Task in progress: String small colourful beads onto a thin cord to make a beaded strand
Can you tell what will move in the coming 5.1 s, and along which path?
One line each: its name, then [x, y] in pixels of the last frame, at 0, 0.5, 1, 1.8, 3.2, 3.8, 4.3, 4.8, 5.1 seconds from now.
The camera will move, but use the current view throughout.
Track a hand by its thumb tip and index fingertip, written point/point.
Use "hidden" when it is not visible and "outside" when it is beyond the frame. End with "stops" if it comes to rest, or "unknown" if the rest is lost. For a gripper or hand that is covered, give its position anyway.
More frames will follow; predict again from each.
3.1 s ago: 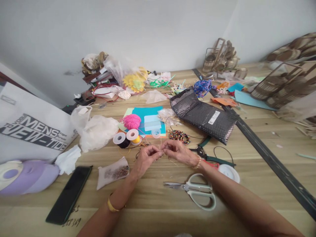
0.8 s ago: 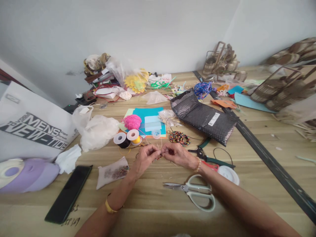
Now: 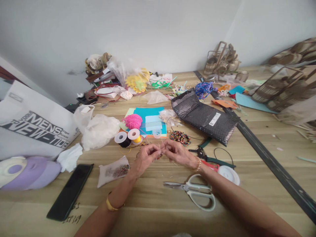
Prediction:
multicoloured beaded strand on thin cord: [159, 155] [160, 158] [161, 161] [159, 165] [158, 163] [158, 161] [158, 159] [158, 156] [158, 157]
left hand: [163, 152]/[160, 155] [165, 154]/[163, 156] [167, 157]/[166, 159] [166, 158]/[163, 159] [164, 152]/[165, 154] [165, 154]/[166, 155] [164, 156]/[167, 155] [166, 158]/[165, 159] [165, 157]/[164, 159]
right hand: [161, 151]/[161, 151] [161, 150]/[162, 154] [163, 147]/[164, 152] [162, 148]/[164, 152] [166, 146]/[167, 149] [167, 145]/[168, 152] [166, 146]/[167, 152] [164, 150]/[164, 154] [164, 150]/[163, 154]

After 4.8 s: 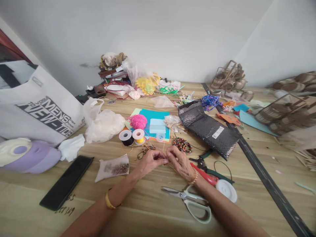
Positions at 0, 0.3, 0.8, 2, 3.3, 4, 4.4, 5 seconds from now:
multicoloured beaded strand on thin cord: [161, 159] [161, 160] [160, 158] [167, 161] [160, 162] [164, 161] [165, 160] [160, 160]
left hand: [168, 162]/[167, 163] [167, 161]/[166, 164] [166, 160]/[168, 161] [167, 161]/[172, 161] [165, 159]/[160, 157] [169, 161]/[166, 160] [169, 157]/[167, 160] [163, 151]/[160, 154]
right hand: [168, 154]/[167, 158] [168, 154]/[166, 158] [168, 152]/[168, 156] [168, 151]/[167, 155] [166, 163]/[166, 163] [167, 153]/[165, 157] [167, 153]/[166, 154] [167, 155]/[168, 159]

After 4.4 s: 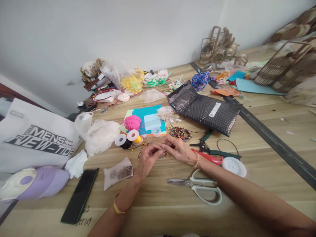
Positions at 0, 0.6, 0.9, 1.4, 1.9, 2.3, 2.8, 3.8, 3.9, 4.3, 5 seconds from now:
left hand: [164, 151]/[163, 154] [158, 146]/[157, 150] [159, 147]/[158, 151] [160, 147]/[158, 151] [160, 150]/[158, 153] [159, 150]/[159, 154] [159, 151]/[159, 156] [160, 151]/[162, 154] stops
right hand: [162, 147]/[162, 148] [163, 149]/[165, 152] [163, 149]/[161, 152] [164, 150]/[165, 155] [162, 151]/[164, 154] [162, 151]/[165, 155] [164, 152]/[167, 156] [163, 151]/[166, 154] [163, 151]/[166, 154] [163, 150]/[165, 154] [162, 149]/[163, 151]

